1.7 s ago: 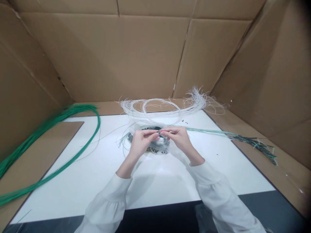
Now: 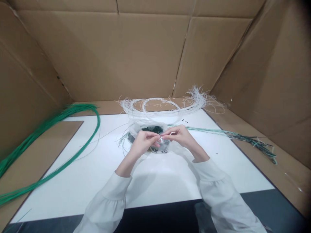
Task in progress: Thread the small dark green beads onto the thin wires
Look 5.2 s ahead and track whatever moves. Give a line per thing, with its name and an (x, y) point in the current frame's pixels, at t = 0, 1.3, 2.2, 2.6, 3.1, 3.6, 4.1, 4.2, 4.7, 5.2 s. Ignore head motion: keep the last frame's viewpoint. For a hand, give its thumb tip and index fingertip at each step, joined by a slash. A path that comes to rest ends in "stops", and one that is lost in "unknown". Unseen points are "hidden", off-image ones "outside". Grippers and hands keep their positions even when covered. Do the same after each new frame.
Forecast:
thin wire strand with green beads: (160, 136) (160, 136) (165, 128) (165, 127) (165, 126) (164, 125) (162, 129) (162, 129) (166, 132) (165, 135)
left hand: (162, 137)/(162, 139) (162, 136)/(162, 140) (154, 137)/(156, 139) (156, 136)/(155, 137) (153, 133)/(153, 134) (151, 131)/(154, 130) (153, 132)/(156, 131) (153, 132)/(156, 132) (156, 134)/(158, 134) (157, 135)/(159, 137)
right hand: (162, 138)/(161, 137) (162, 138)/(161, 139) (171, 125)/(172, 126) (172, 124)/(172, 125) (172, 125)/(172, 126) (170, 125)/(171, 124) (165, 132)/(164, 127) (165, 131)/(164, 129) (162, 134)/(160, 129) (160, 135)/(157, 132)

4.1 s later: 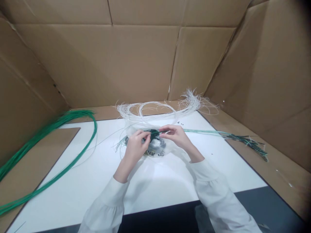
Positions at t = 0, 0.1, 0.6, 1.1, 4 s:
clear plastic bag of dark green beads: (154, 142) (154, 142) (154, 142) (154, 142) (147, 138)
left hand: (149, 136)/(152, 135) (150, 136)/(153, 135) (152, 137)/(154, 138) (154, 139)/(155, 140) (126, 141)/(123, 139)
right hand: (161, 136)/(159, 131) (161, 134)/(159, 132) (158, 137)/(156, 132) (156, 139)/(153, 136) (206, 131)/(205, 127)

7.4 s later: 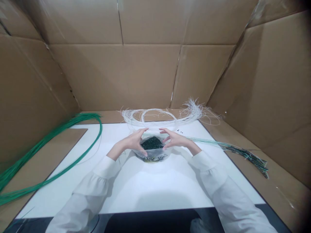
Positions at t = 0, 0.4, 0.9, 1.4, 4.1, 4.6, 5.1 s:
left hand: (146, 155)/(149, 128) (143, 151)/(145, 133) (142, 158)/(146, 146) (138, 151)/(138, 156) unknown
right hand: (163, 150)/(158, 129) (165, 147)/(161, 135) (165, 156)/(163, 152) (168, 154)/(169, 161) (169, 131)/(168, 133) stops

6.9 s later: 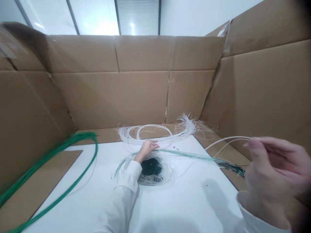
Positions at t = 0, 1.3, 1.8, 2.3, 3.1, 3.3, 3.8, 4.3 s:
single thin white wire: hidden (101, 171) (121, 198) (147, 225) (142, 140) (146, 142) (149, 149) (144, 139)
single thin green wire: hidden (84, 193) outside (116, 195) (142, 141) (146, 143) (149, 150) (144, 139)
left hand: (157, 146)/(158, 146) (90, 168)/(93, 167) (90, 168)/(93, 166) (90, 166)/(92, 165) (121, 141)/(123, 143) (79, 142)/(80, 141) (109, 145)/(103, 140) (137, 142)/(143, 140)

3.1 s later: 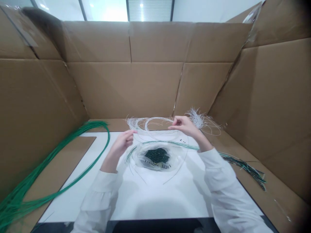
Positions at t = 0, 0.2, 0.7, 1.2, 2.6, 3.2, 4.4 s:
single thin white wire: (153, 131) (156, 133) (158, 140) (156, 130) (156, 134) (158, 123) (170, 123)
single thin green wire: (153, 132) (156, 133) (158, 140) (156, 130) (156, 134) (158, 123) (170, 123)
left hand: (134, 131)/(135, 133) (95, 129)/(96, 129) (121, 134)/(116, 129) (150, 133)/(155, 131) (157, 138)/(159, 141) (131, 124)/(131, 125) (132, 132)/(131, 137)
right hand: (169, 128)/(175, 127) (193, 131)/(197, 133) (174, 136)/(176, 137) (159, 131)/(159, 132) (157, 132)/(156, 135) (187, 124)/(187, 126) (213, 117)/(215, 118)

